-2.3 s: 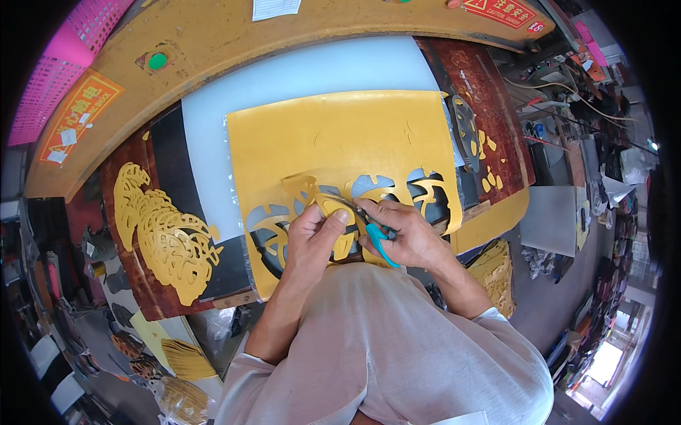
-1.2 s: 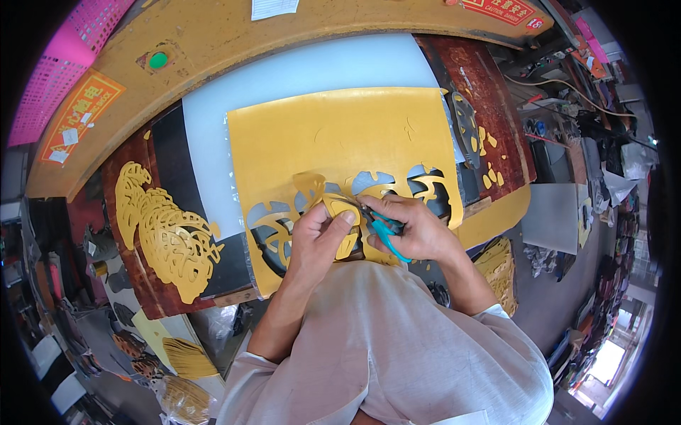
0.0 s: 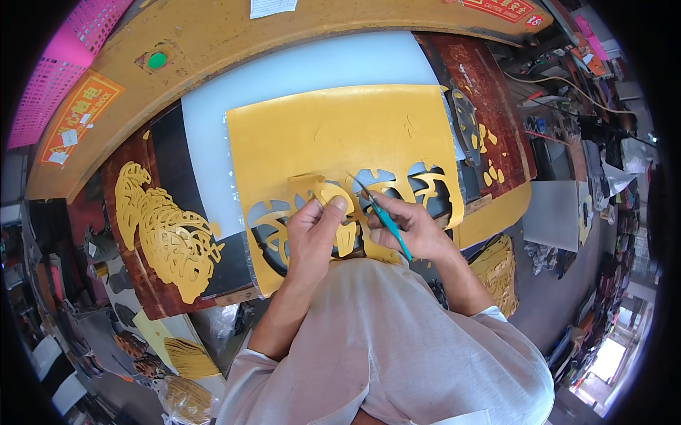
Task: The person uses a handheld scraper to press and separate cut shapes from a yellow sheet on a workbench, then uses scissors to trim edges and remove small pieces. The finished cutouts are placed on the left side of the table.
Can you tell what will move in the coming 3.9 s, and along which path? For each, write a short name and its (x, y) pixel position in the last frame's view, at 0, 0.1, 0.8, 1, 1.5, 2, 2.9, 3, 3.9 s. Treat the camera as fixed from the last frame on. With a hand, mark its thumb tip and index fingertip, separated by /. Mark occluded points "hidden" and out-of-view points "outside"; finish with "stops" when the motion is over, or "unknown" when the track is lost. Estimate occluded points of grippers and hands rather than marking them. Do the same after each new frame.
teal-handled scissors: (382, 216) (383, 213) (363, 185) (366, 188) (366, 192) (369, 213) (368, 218) (369, 213) (366, 212)
left hand: (339, 199)/(346, 206) (338, 198)/(345, 203) (336, 190)/(344, 195) (329, 185)/(340, 189) (327, 190)/(337, 194) (323, 189)/(334, 190) (322, 195)/(334, 200) (324, 195)/(334, 200) (312, 189)/(324, 192)
right hand: (372, 236)/(365, 194) (372, 230)/(367, 191) (348, 200)/(346, 173) (350, 204)/(346, 179) (353, 212)/(347, 182) (360, 233)/(348, 190) (361, 224)/(353, 190) (360, 222)/(355, 189) (357, 235)/(351, 194)

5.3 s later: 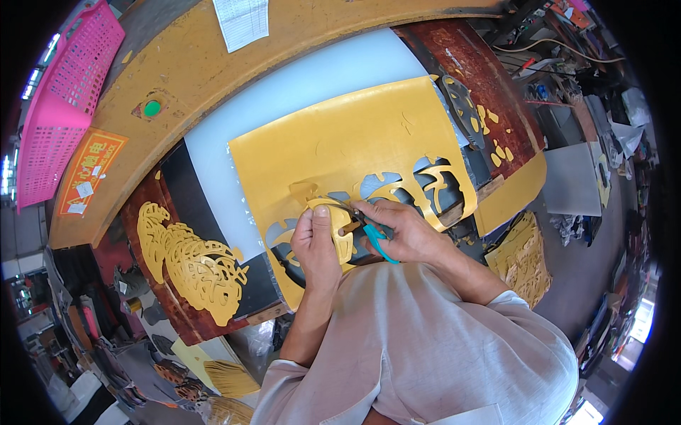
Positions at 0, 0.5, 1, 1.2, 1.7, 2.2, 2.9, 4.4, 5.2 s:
teal-handled scissors: (370, 227) (371, 228) (371, 228) (371, 228) (372, 228) (377, 216) (409, 204) outside outside
yellow cutout piece: (338, 223) (338, 223) (338, 223) (337, 222) (339, 223) (341, 223) (346, 216) (335, 214) (349, 208)
left hand: (318, 205)/(332, 211) (318, 207)/(332, 210) (317, 205)/(332, 207) (318, 207)/(333, 208) (320, 206)/(332, 209) (324, 207)/(335, 210) (330, 204)/(342, 205) (329, 216)/(333, 207) (347, 212)/(342, 213)
right hand: (370, 241)/(353, 202) (370, 242)/(354, 204) (371, 240)/(353, 205) (369, 240)/(354, 208) (369, 243)/(355, 212) (369, 234)/(364, 204) (398, 219)/(404, 194) outside (359, 216)/(361, 217)

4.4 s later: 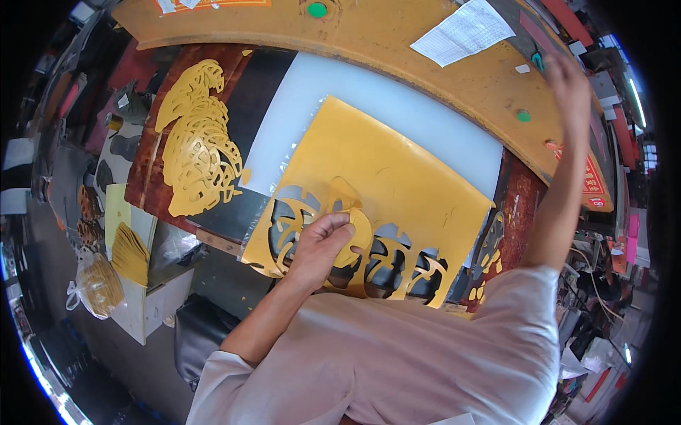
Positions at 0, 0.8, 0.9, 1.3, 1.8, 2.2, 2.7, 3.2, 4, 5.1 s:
yellow cutout piece: (355, 227) (363, 231) (360, 229) (342, 242) (343, 231) (336, 245) (344, 252) (345, 248) (348, 267) (368, 330)
left hand: (351, 225)/(358, 221) (358, 231)/(354, 229) (356, 230)/(354, 228) (342, 241)/(341, 251) (332, 238)/(320, 245) (333, 262)/(315, 270) (340, 244)/(332, 259) (341, 235)/(338, 249) (351, 246)/(339, 273) (372, 314)/(385, 310)
right hand: (539, 69)/(536, 66) (365, 244)/(364, 245) (364, 243)/(366, 250) (338, 258)/(342, 273) (329, 260)/(339, 275) (321, 275)/(327, 281) (340, 280)/(354, 287) (354, 248)/(353, 255) (353, 259)/(350, 246) (393, 337)/(383, 302)

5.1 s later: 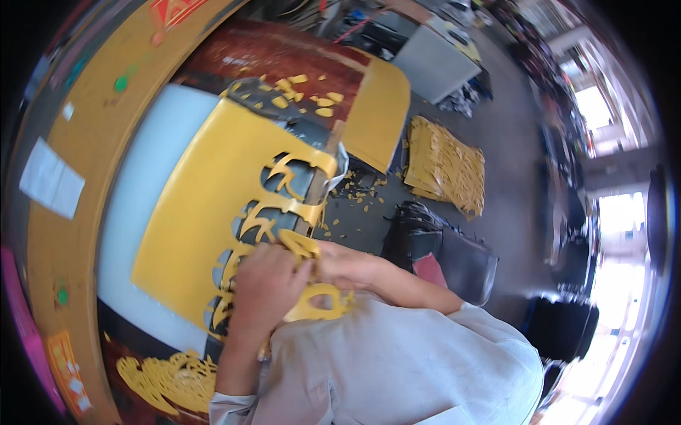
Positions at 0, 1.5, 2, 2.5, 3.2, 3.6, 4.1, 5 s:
large yellow sheet: (229, 212) (231, 223) (239, 221) (202, 230) (198, 225) (196, 224) (187, 233) (172, 221)
dark metal cutting die: (261, 99) (261, 99) (253, 96) (293, 59) (318, 97) (310, 87) (317, 99) (206, 152)
left hand: (294, 272)/(291, 256) (226, 247)/(208, 241) (237, 225)/(209, 216) (171, 232)/(149, 234) (192, 229)/(171, 224) (194, 226)/(172, 220) (271, 188)/(257, 178) (210, 228)/(188, 218)
right hand: (315, 256)/(282, 256) (256, 153)/(251, 146) (259, 116)/(263, 91) (314, 45)/(287, 56) (342, 86)/(312, 95) (324, 70)/(312, 78) (335, 80)/(312, 94) (239, 166)/(219, 160)

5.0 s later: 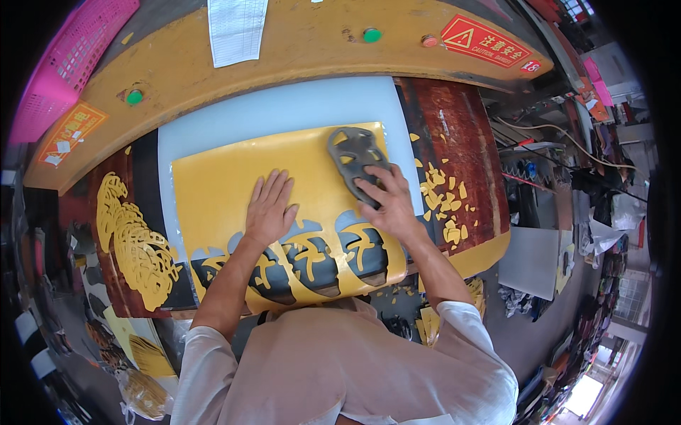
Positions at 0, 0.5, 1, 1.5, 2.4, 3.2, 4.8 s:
dark metal cutting die: (358, 163) (350, 157) (353, 163) (347, 155) (354, 147) (354, 147) hidden
red sliding press table with white board: (289, 186) (289, 186) (289, 186) (289, 186) (289, 186) (289, 186) (286, 120)
left hand: (294, 206)/(289, 180) (294, 205)/(290, 178) (292, 205)/(289, 178) (293, 204)/(290, 177) (289, 185)/(286, 160) (289, 181)/(285, 157) (253, 146)/(245, 147)
right hand: (365, 204)/(359, 184) (354, 196)/(350, 180) (374, 175)/(375, 158) (347, 192)/(364, 154) (404, 176)/(408, 169) (388, 199)/(396, 190) (353, 101)/(368, 79)

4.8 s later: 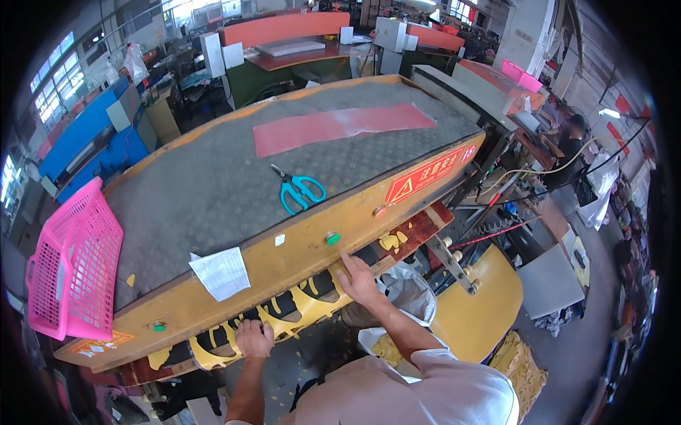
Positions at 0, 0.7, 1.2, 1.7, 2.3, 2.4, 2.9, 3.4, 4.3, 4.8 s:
dark metal cutting die: hidden hidden (326, 291) (373, 314) (392, 304) (398, 300) (392, 297) (398, 304) stops
yellow cutout piece: hidden hidden hidden (376, 318) (362, 338) (362, 334) (355, 330) (259, 332) (338, 359) (338, 373)
red sliding press table with white board: (287, 303) (287, 308) (307, 359) stops
left hand: (267, 324)/(260, 326) (275, 338)/(270, 340) (324, 337)/(320, 329) (347, 360)/(341, 347) (368, 361)/(346, 340) (385, 360)/(363, 334) (352, 335)/(353, 335) (220, 352)/(226, 344) (318, 318)/(319, 328) (326, 349)/(332, 352)
right hand: (336, 272)/(341, 249) (354, 290)/(356, 282) (338, 317)/(338, 288) (370, 301)/(364, 300) (406, 287)/(390, 286) (401, 292)/(395, 282) (385, 314)/(382, 299) (365, 328)/(355, 316) (342, 357)/(341, 351) (342, 345)/(343, 343)

